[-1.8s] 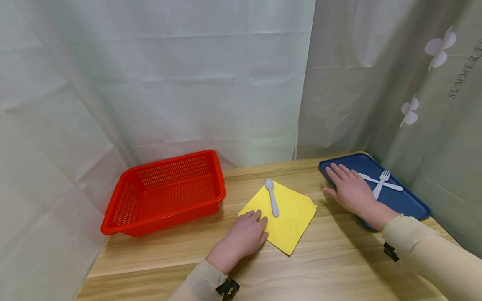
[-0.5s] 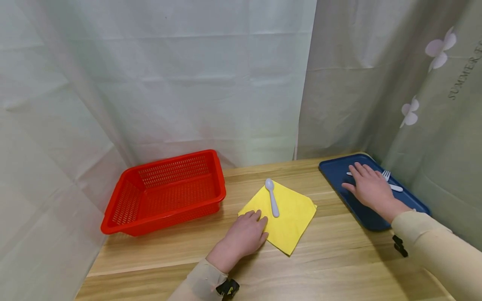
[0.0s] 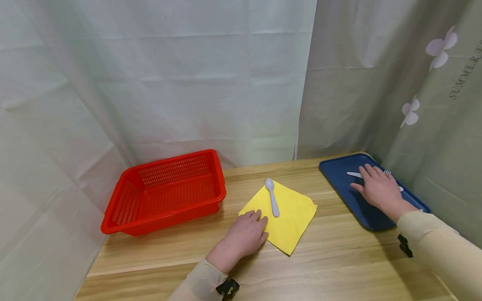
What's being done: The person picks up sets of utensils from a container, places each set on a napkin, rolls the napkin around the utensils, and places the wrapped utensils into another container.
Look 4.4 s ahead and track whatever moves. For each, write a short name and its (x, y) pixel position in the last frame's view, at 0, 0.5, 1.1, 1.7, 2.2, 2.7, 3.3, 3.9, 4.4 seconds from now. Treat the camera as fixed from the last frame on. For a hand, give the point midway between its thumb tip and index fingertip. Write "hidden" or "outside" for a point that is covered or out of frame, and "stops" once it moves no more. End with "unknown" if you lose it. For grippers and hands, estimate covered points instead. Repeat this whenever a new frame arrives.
white plastic fork: (387, 172) (387, 172) (387, 172) (379, 184) (378, 185) (378, 185) (378, 184) (375, 182) (371, 175)
right hand: (350, 177) (359, 178) (370, 183) (374, 189) (374, 193) (373, 194) (373, 192) (371, 187) (366, 181)

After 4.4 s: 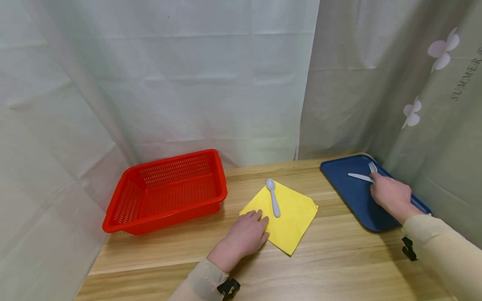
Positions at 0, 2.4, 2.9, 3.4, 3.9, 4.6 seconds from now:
white plastic fork: (374, 176) (333, 172) (324, 173) (317, 175) (309, 175) (300, 178)
right hand: (368, 182) (323, 181) (314, 182) (307, 184) (299, 185) (289, 186)

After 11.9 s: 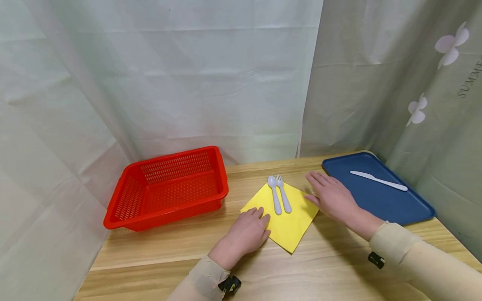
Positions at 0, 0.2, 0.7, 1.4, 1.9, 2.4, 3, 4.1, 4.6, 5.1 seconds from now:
right hand: (299, 187) (302, 185) (309, 182) (320, 178) (327, 178) (334, 176) (343, 176) (363, 179) (367, 183) (372, 185)

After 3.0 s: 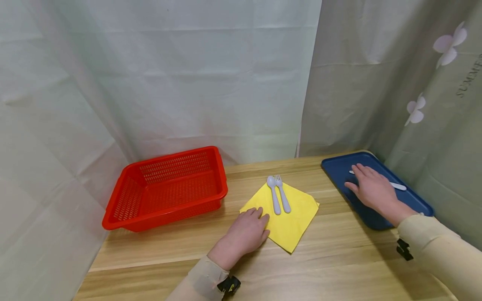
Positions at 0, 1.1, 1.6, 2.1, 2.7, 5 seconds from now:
white plastic knife: (392, 185) (392, 185) (392, 185) (376, 179) (378, 184) (375, 189)
right hand: (342, 176) (362, 179) (366, 182) (371, 185) (378, 187) (374, 192)

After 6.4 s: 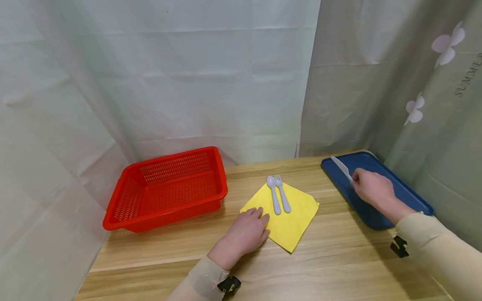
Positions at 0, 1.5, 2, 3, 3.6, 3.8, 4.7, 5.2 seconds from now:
white plastic knife: (349, 176) (326, 180) (319, 182) (305, 186) (298, 189) (296, 190) (291, 193) (289, 194)
right hand: (346, 182) (320, 186) (313, 187) (299, 191) (291, 192) (289, 194) (284, 196) (283, 196)

